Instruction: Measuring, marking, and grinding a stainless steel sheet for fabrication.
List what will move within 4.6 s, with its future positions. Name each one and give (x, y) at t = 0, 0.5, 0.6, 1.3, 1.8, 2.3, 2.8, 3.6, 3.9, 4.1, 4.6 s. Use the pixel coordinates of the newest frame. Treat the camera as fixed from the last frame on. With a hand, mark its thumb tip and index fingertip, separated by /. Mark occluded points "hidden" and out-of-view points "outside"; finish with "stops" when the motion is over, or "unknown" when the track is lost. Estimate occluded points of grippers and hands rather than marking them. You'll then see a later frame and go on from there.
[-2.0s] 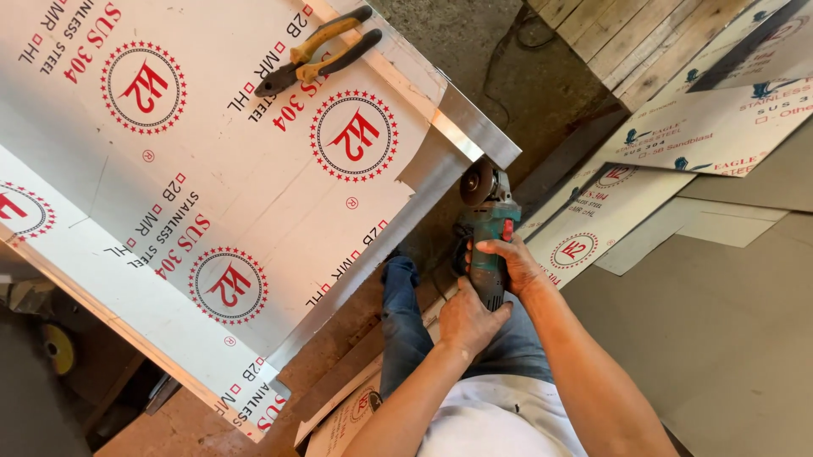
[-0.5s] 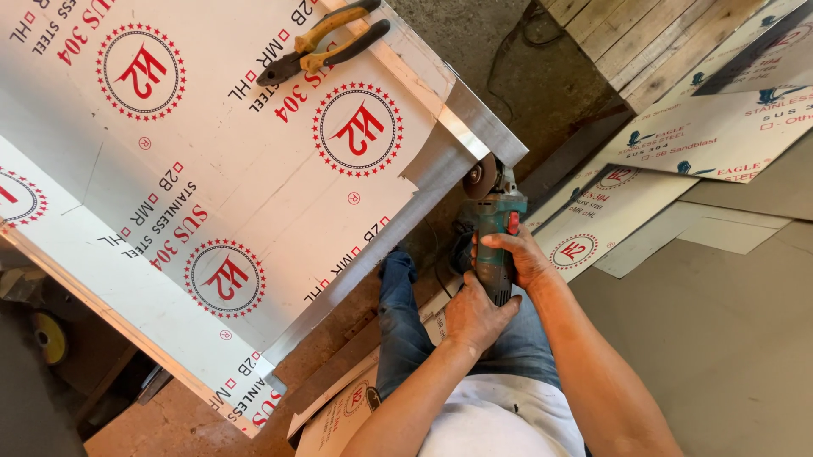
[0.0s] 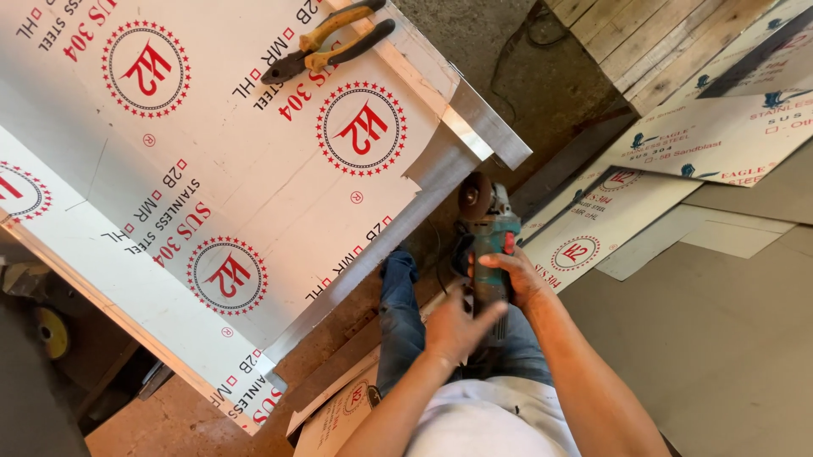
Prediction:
teal angle grinder: (490, 248) (517, 266) (520, 270) (570, 260) (487, 292) (468, 257) (469, 247) (468, 246) (467, 247) (468, 244) (454, 256)
left hand: (493, 301)/(461, 282) (417, 262)/(415, 240) (425, 269)/(432, 257) (487, 204)/(471, 155) (285, 197)/(262, 151) stops
right hand: (486, 261)/(477, 248) (515, 276)/(505, 258) (519, 278)/(508, 257) (575, 267)/(554, 247) (467, 284)/(489, 275) (445, 249)/(478, 244) (444, 241)/(482, 232) (441, 243)/(479, 234) (443, 241)/(480, 232) (443, 239)/(481, 230) (431, 252)/(466, 242)

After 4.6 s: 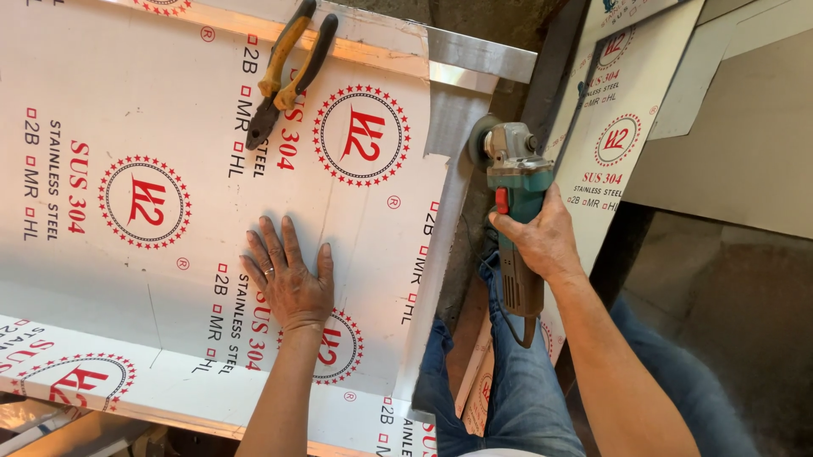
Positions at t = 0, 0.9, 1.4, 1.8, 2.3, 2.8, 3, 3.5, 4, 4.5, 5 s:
teal angle grinder: (518, 207) (509, 261) (513, 221) (501, 260) (484, 313) (482, 313) (488, 293) (503, 244) (482, 321) (484, 398) (470, 409)
left hand: (327, 247)/(283, 218) (323, 245)/(280, 216) (324, 245)/(281, 215) (325, 244)/(282, 215) (324, 244)/(282, 215) (322, 244)/(280, 215) (323, 244)/(281, 215) (323, 244)/(281, 215) (323, 245)/(280, 215) (327, 249)/(280, 218) (345, 356)/(305, 295)
right hand: (493, 216)/(521, 188) (484, 270)/(512, 238) (488, 230)/(516, 202) (475, 269)/(504, 237) (461, 326)/(491, 294) (459, 327)/(492, 297) (463, 308)/(495, 278) (476, 258)/(507, 229) (461, 336)/(493, 303) (460, 419)/(489, 376) (461, 436)/(485, 405)

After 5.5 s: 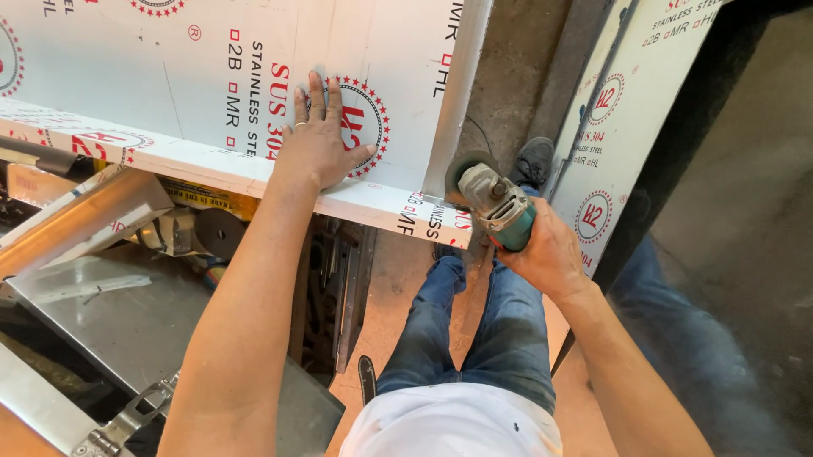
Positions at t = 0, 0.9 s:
right hand: (500, 246)/(522, 200) (513, 234)/(520, 182)

